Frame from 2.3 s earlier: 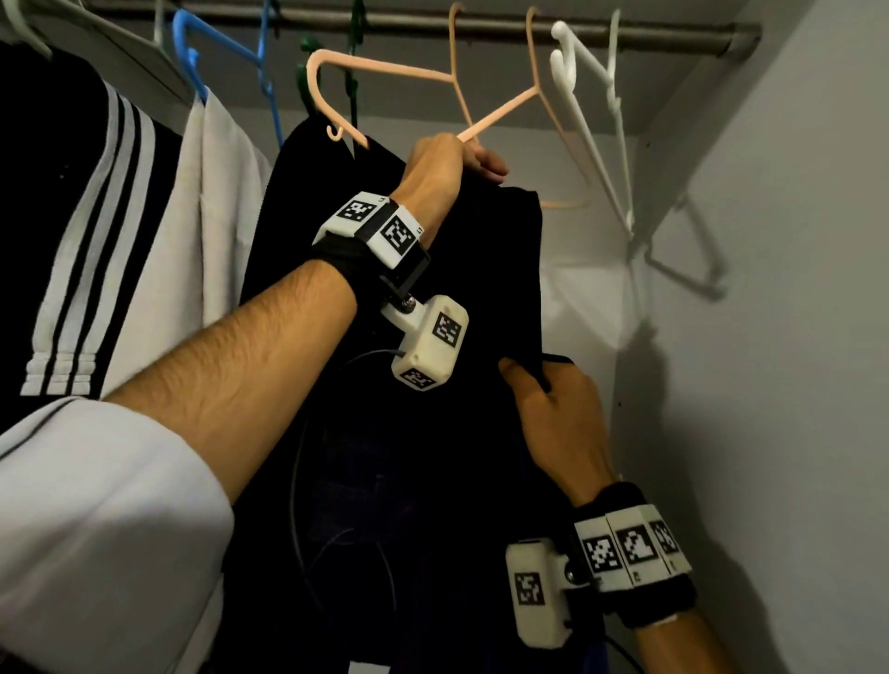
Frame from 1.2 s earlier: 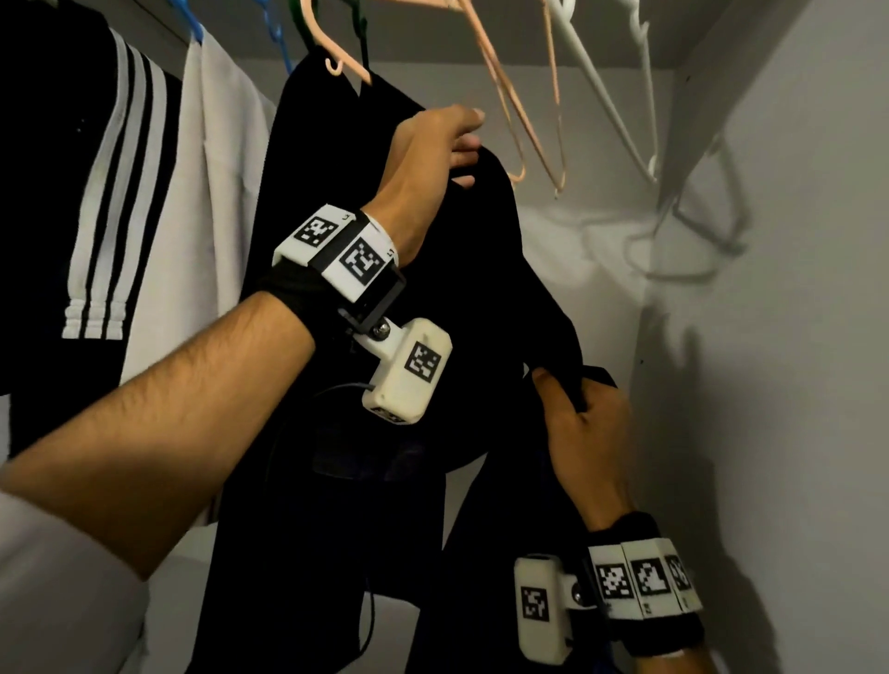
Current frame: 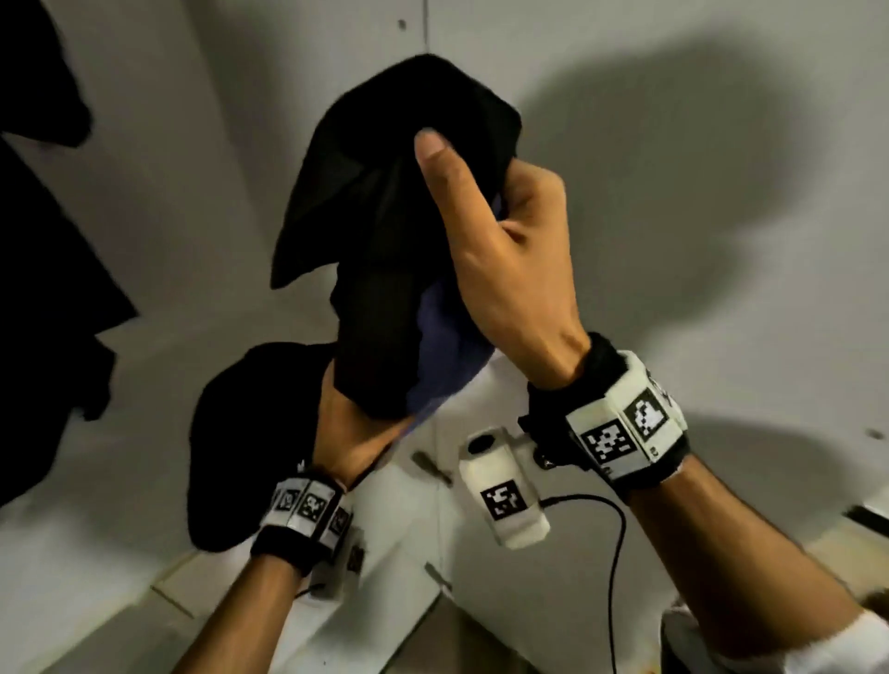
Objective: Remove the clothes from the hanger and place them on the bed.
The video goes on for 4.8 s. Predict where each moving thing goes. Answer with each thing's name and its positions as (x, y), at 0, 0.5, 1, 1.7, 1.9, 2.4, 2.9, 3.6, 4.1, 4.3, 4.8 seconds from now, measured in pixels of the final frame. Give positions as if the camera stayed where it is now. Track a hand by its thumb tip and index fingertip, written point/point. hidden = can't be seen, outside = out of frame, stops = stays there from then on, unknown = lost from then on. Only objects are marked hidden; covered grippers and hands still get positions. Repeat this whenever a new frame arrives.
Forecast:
black, blue and grey garment: (368, 306) (813, 569) outside outside outside outside outside hidden hidden hidden hidden
black trousers: (42, 76) (42, 76) (42, 76) (42, 76) (42, 76) (42, 76) (42, 76) (42, 76) outside outside outside
left hand: (423, 410)/(365, 369) (722, 538)/(720, 516) outside outside outside outside (578, 616)/(586, 614) outside outside outside outside
right hand: (433, 142)/(464, 219) outside unknown

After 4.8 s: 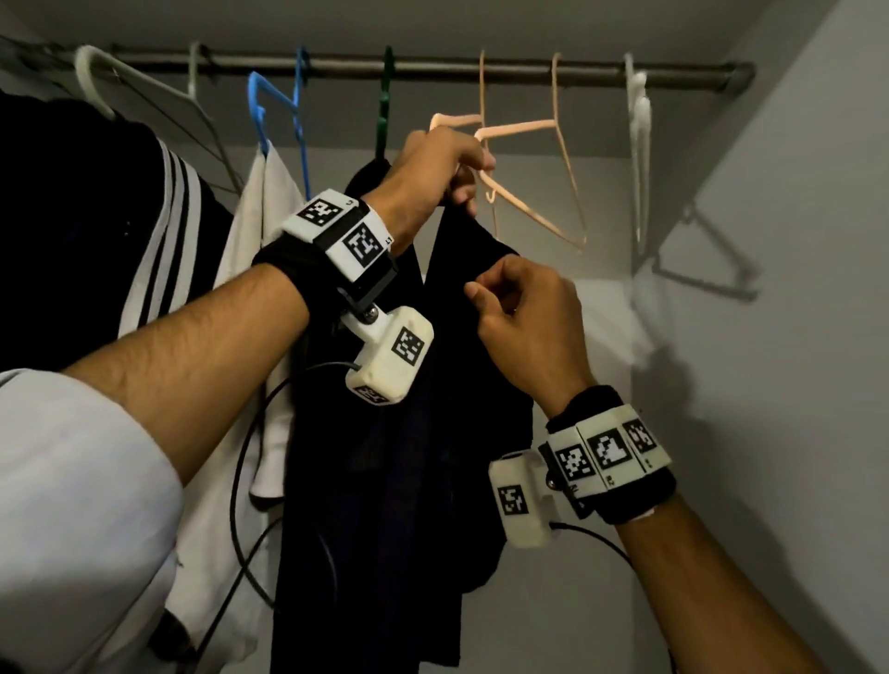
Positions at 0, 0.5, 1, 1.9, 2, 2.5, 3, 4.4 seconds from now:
black trousers: (469, 389) (491, 395) (499, 418) (476, 436) (479, 440) (497, 440) (474, 447) (461, 470)
peach plastic hanger: (469, 139) (479, 151) (487, 155) (491, 150) (490, 149) (467, 146) (483, 150) (472, 151)
left hand: (477, 161)/(487, 170) (454, 154)/(485, 165) (451, 163)/(481, 168) (438, 159)/(465, 158) (435, 164)/(463, 160) (420, 157)/(447, 160) (423, 154)/(456, 171) (414, 147)/(460, 184)
right hand: (472, 283)/(475, 293) (454, 371)/(460, 387) (458, 437)/(471, 457) (475, 319)/(509, 338) (479, 364)/(501, 377) (479, 308)/(521, 341) (480, 310)/(508, 322) (451, 387)/(493, 401)

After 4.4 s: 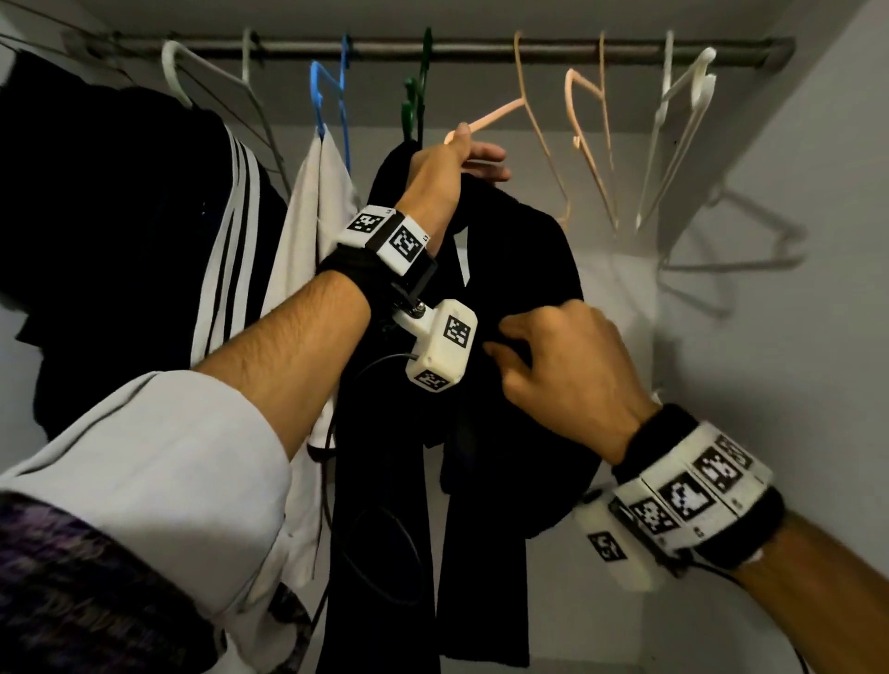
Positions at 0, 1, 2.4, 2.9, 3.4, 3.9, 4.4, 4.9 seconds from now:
black trousers: (507, 424) (514, 429) (517, 444) (528, 448) (546, 477) (513, 489) (549, 476) (542, 467)
peach plastic hanger: (517, 136) (511, 144) (521, 146) (523, 150) (523, 153) (522, 153) (526, 146) (529, 147)
left hand: (459, 132)/(501, 166) (453, 130)/(495, 161) (479, 183)/(514, 188) (471, 191)/(504, 191) (474, 193)/(508, 188) (479, 197)/(511, 194) (487, 194)/(516, 195) (475, 181)/(503, 180)
right hand: (495, 355)/(534, 367) (498, 357)/(523, 363) (495, 345)/(521, 372) (518, 330)/(539, 330) (519, 257)/(544, 283) (503, 410)/(539, 435) (487, 233)/(524, 224) (508, 313)/(530, 340)

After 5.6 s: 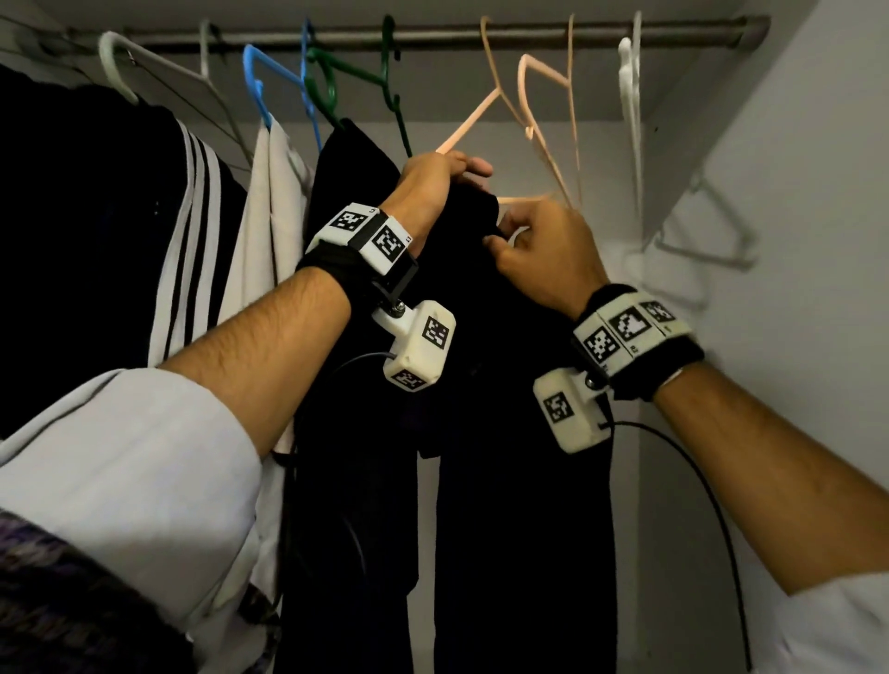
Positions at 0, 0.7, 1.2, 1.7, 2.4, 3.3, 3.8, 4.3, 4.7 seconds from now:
black trousers: (521, 466) (518, 481) (512, 462) (520, 452) (522, 462) (458, 409) (411, 349) (386, 474) (371, 549)
dark navy trousers: (354, 431) (354, 431) (354, 431) (354, 431) (354, 431) (354, 431) (343, 386) (375, 313) (370, 350)
peach plastic hanger: (496, 128) (486, 130) (488, 116) (482, 105) (422, 96) stops
green plastic hanger: (361, 81) (361, 81) (361, 81) (361, 81) (361, 81) (359, 59) (363, 98) (376, 114) (373, 115)
left hand: (454, 167)/(486, 178) (458, 169)/(492, 178) (464, 160)/(498, 167) (467, 140)/(480, 143) (438, 144)/(444, 156) (364, 103)/(372, 80) (304, 58)/(338, 50) (308, 79)/(346, 89) (305, 75)/(344, 86)
right hand: (489, 239)/(501, 248) (487, 344)/(505, 360) (481, 211)/(485, 228) (521, 286)/(516, 316) (522, 337)/(520, 327) (441, 206)/(438, 226) (370, 217)/(381, 244) (364, 325)/(398, 353) (339, 401)/(378, 425)

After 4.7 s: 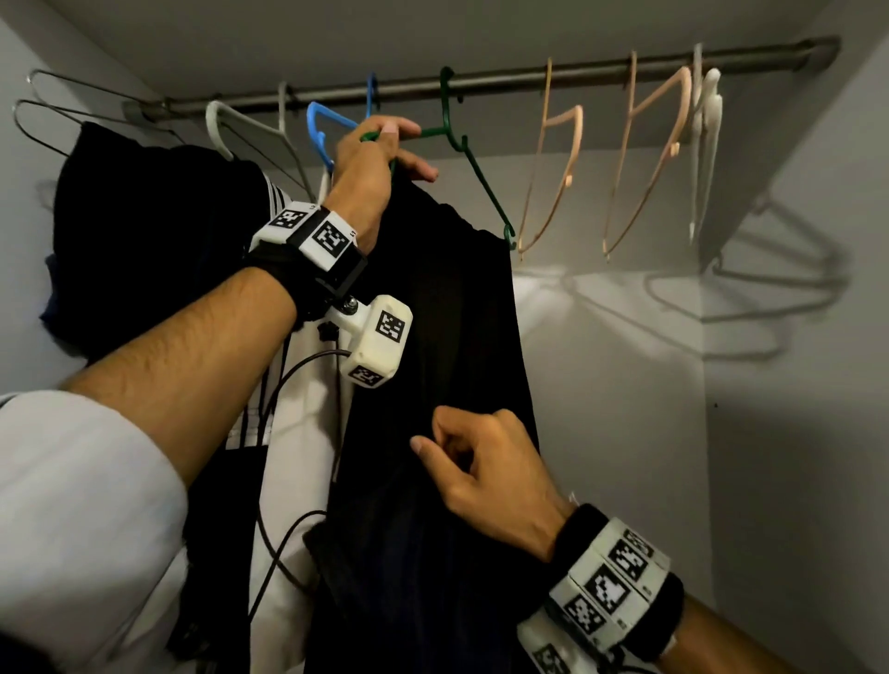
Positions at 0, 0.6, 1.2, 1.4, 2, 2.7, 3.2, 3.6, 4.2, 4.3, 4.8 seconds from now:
black trousers: (458, 591) (503, 470) (464, 558) (478, 603) (508, 438) (450, 612) (508, 427) (496, 426) (472, 576) (473, 584) (495, 410)
dark navy trousers: (438, 382) (428, 361) (442, 351) (442, 381) (414, 452) (422, 397) (413, 462) (401, 454) (426, 404) (426, 403) (410, 460)
left hand: (382, 128)/(418, 135) (387, 135)/(421, 143) (381, 139)/(417, 142) (376, 138)/(413, 140) (378, 139)/(414, 140) (376, 145)/(411, 150) (387, 150)/(418, 151) stops
right hand: (418, 436)/(458, 461) (451, 287)/(501, 252) (429, 369)/(466, 394) (434, 420)/(471, 445) (464, 252)/(482, 286) (404, 429)/(439, 458) (443, 233)/(486, 236) (454, 270)/(465, 291) (442, 396)/(471, 417) (438, 408)/(467, 427) (418, 226)/(459, 245)

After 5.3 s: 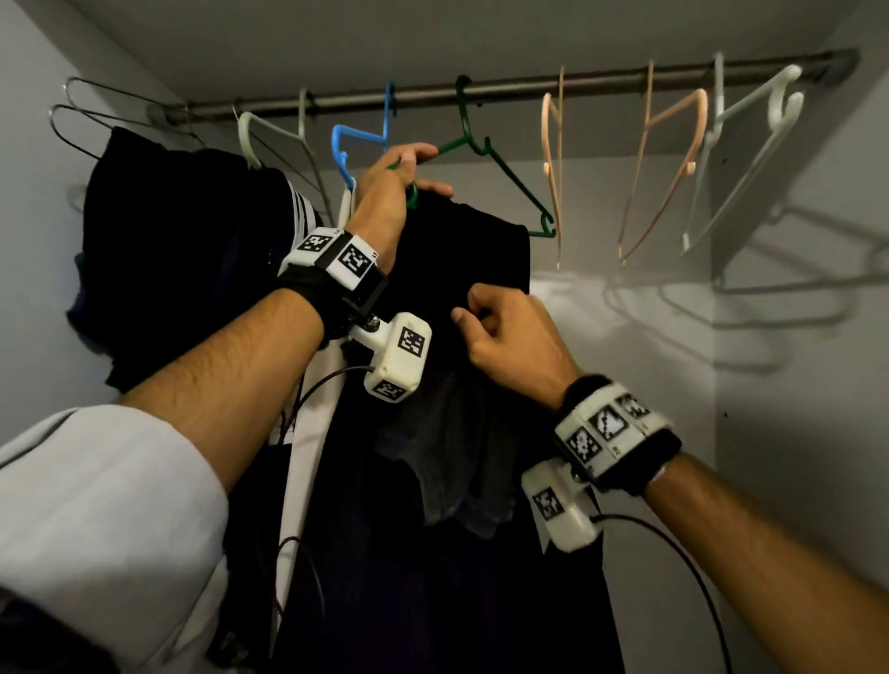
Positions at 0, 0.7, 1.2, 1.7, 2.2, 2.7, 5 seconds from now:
black trousers: (493, 479) (512, 472) (484, 444) (481, 572) (496, 582) (528, 616) hidden
dark navy trousers: (403, 445) (395, 479) (388, 479) (444, 408) (408, 583) outside hidden
green plastic hanger: (472, 167) (470, 174) (465, 172) (459, 161) (442, 169) (442, 169) hidden
left hand: (402, 155)/(433, 157) (407, 159)/(435, 159) (406, 158)/(435, 159) (397, 154)/(426, 148) (415, 219)/(400, 218) outside/(424, 638) unknown
right hand: (459, 314)/(485, 332) (459, 295)/(499, 286) (447, 288)/(450, 292) (469, 408)/(499, 439) (482, 415)/(525, 450) (515, 430)/(558, 474) unknown

